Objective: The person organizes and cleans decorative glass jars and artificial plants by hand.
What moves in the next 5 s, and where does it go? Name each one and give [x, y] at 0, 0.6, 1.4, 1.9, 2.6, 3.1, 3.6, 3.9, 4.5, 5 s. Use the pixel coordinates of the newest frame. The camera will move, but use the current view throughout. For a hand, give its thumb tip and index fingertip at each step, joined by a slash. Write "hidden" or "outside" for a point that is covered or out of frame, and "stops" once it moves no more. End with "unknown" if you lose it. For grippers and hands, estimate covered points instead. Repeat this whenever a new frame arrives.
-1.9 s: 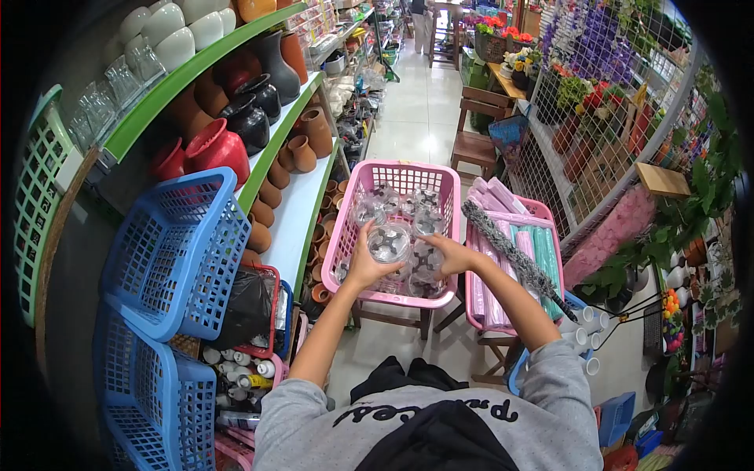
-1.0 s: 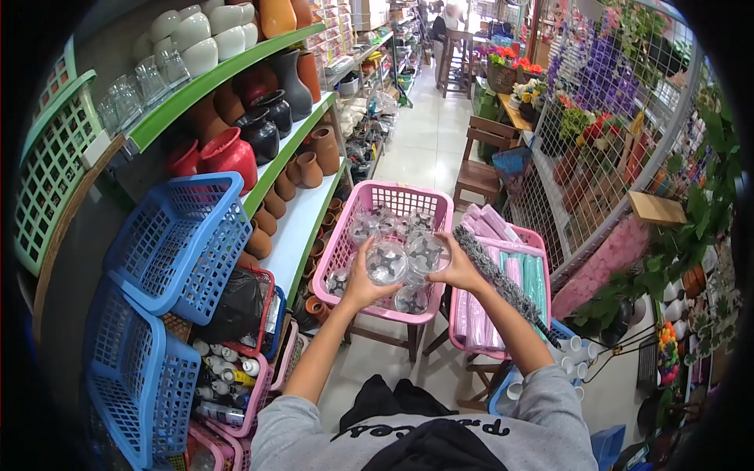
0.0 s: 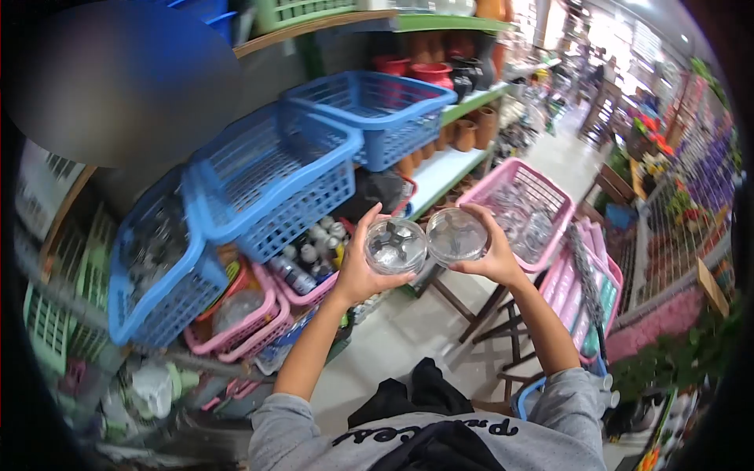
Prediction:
clear round jar with black insert: [395, 246] [250, 349] [104, 338] [101, 306] [105, 285] [139, 233] [157, 253] stops
clear round jar with black insert: [456, 237] [296, 304] [113, 281] [121, 261] hidden hidden hidden hidden hidden hidden
left hand: [412, 278]/[379, 205] [284, 376]/[211, 323] [119, 359]/[76, 318] [109, 318]/[75, 293] [115, 297]/[81, 274] [130, 268]/[106, 241] [141, 283]/[121, 258] [140, 282]/[119, 260] [143, 281]/[126, 261] [135, 283]/[121, 262]
right hand: [452, 268]/[464, 207] [312, 340]/[284, 270] [122, 302]/[103, 250] [132, 285]/[119, 249] [113, 242]/[124, 236] [130, 226]/[136, 216] [151, 247]/[147, 232] [150, 252]/[149, 233] [147, 277]/[141, 243] [148, 279]/[143, 254]

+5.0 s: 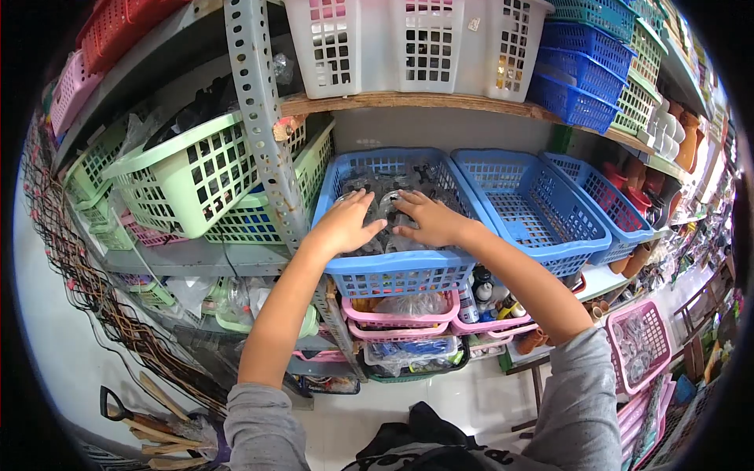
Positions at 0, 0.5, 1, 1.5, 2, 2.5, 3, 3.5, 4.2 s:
clear round jar with black insert: hidden hidden hidden hidden hidden [637, 370] [637, 370] [630, 370] [656, 351]
left hand: [384, 225]/[366, 194] [402, 344]/[401, 319] [371, 455]/[367, 451] [351, 455]/[348, 456] [404, 417]/[398, 417] [468, 411]/[462, 409] [633, 360]/[636, 357] [639, 357]/[643, 351] [653, 356]/[655, 340]
right hand: [397, 232]/[396, 204] [443, 331]/[439, 310] [471, 448]/[474, 441] outside outside outside [639, 377]/[641, 374] [625, 379]/[640, 357] [649, 362]/[670, 349]

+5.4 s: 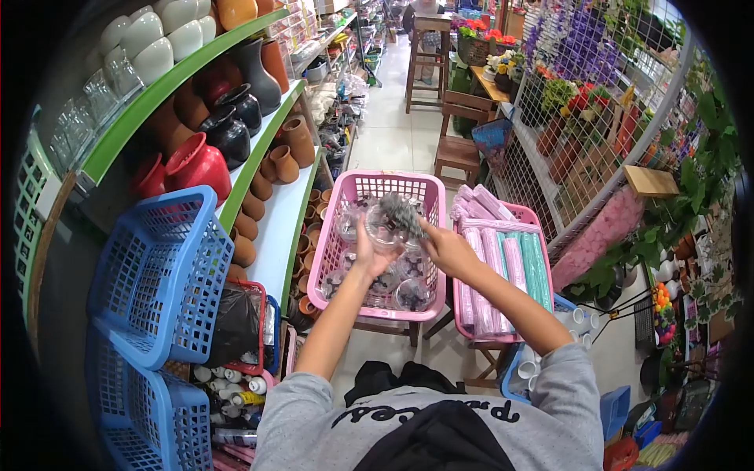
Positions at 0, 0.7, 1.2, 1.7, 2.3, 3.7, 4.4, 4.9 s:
left hand: [358, 213]/[394, 212] [358, 214]/[392, 213] [364, 213]/[393, 213] [389, 240]/[384, 221] [393, 239]/[381, 229] [397, 249]/[391, 231] [390, 232]/[379, 216] [371, 219]/[383, 214]

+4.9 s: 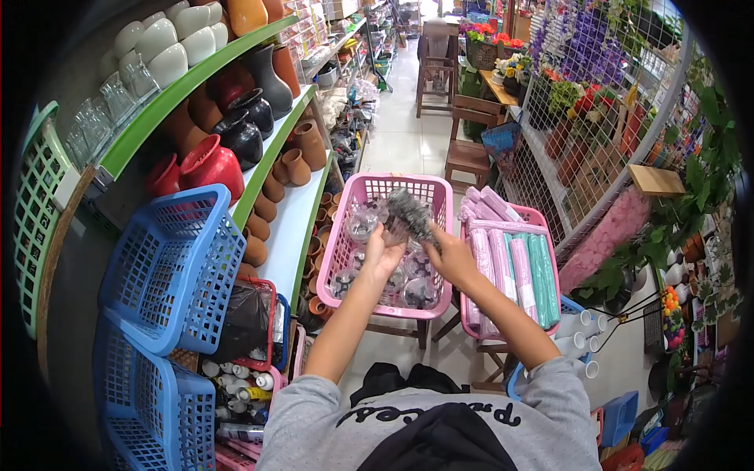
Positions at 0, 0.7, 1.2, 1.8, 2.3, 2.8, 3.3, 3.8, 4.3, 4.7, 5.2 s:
clear round jar with black insert: [394, 231] [388, 232] [396, 230] [394, 238] [386, 240] [393, 242] [389, 238] [389, 240] [389, 245] [429, 270] [429, 275]
gray fluffy duster: [451, 259] [441, 260] [445, 258] [459, 257] [466, 267] [482, 250] [474, 257] [469, 259] [484, 265] [500, 270] [491, 261]
left hand: [379, 219]/[391, 214] [375, 220]/[376, 209] [379, 215]/[400, 217] [370, 219]/[402, 216] [366, 217]/[396, 215] [371, 222]/[399, 222] [367, 221]/[395, 219] [366, 224]/[395, 222] [377, 225]/[377, 222] [441, 287]/[427, 252] [439, 297]/[422, 251]
right hand: [425, 245]/[429, 220] [418, 254]/[414, 228] [419, 232]/[424, 210] [425, 248]/[420, 224] [429, 268]/[415, 244] [450, 252]/[439, 230] [441, 259]/[430, 235] [435, 254]/[429, 229] [455, 260]/[447, 240] [476, 260]/[475, 240] [465, 252]/[463, 233]

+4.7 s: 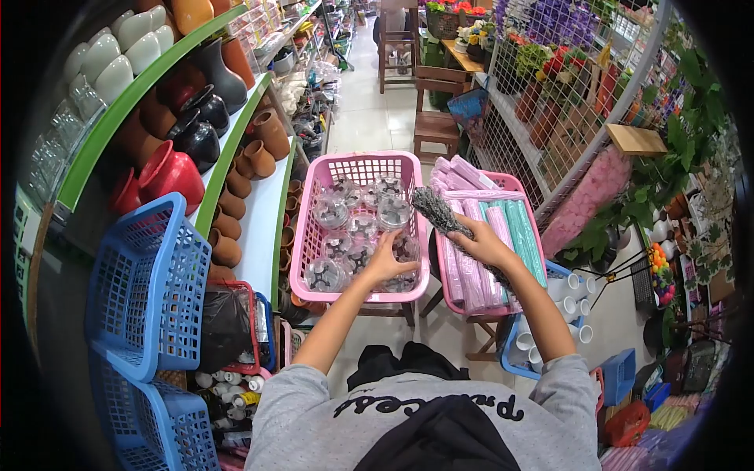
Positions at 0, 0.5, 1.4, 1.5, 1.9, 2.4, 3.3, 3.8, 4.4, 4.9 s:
clear round jar with black insert: [394, 213] [394, 213] [397, 209] [396, 208] [390, 203] [386, 198] [363, 214] [353, 220] [355, 219] [357, 216]
gray fluffy duster: [478, 244] [468, 234] [447, 220] [446, 218] [449, 220] [442, 210] [429, 211] [432, 236] [418, 227] [413, 249]
left hand: [418, 266]/[400, 230] [417, 278]/[394, 230] [398, 229]/[384, 196] [398, 227]/[383, 195] [396, 222]/[376, 196] [399, 215]/[372, 185] [336, 199]/[363, 188] [326, 209]/[354, 197] stops
right hand: [451, 236]/[448, 214] [439, 227]/[435, 208] [418, 209]/[417, 193] [418, 208]/[417, 192] [421, 210]/[419, 194] [409, 197]/[416, 180] [389, 197]/[390, 160] [403, 229]/[384, 199] [396, 220]/[381, 190] [389, 240]/[367, 213]

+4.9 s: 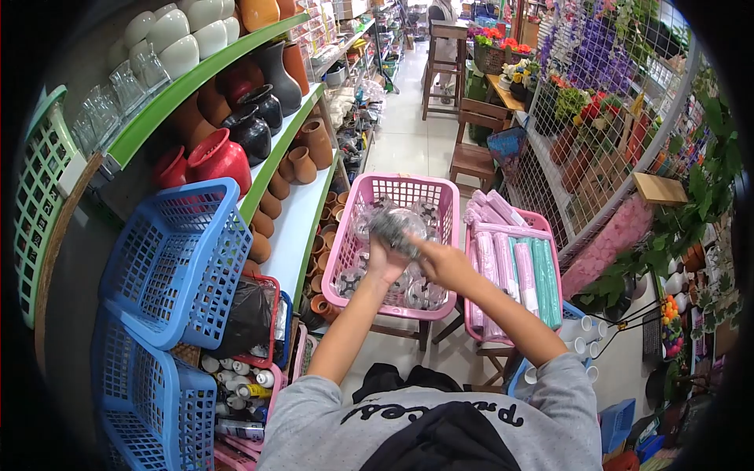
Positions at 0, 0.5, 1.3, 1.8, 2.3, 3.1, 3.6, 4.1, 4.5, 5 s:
gray fluffy duster: [448, 270] [459, 259] [459, 265] [461, 261] [455, 266] [461, 264] [460, 265] [466, 265] [456, 272] [464, 260]
left hand: [376, 220]/[401, 212] [398, 229]/[411, 221] [407, 243]/[402, 228] [407, 242]/[399, 228] [405, 242]/[399, 224] [412, 240]/[402, 225] [408, 240]/[397, 226] [370, 220]/[379, 215] [385, 216]/[399, 211] [390, 222]/[400, 216]
right hand: [427, 258]/[411, 230] [437, 248]/[429, 217] [431, 258]/[418, 228] [435, 247]/[426, 218] [423, 258]/[413, 227] [438, 245]/[435, 215] [432, 249]/[428, 220] [438, 241]/[438, 218] [433, 263]/[423, 232] [439, 246]/[434, 213]

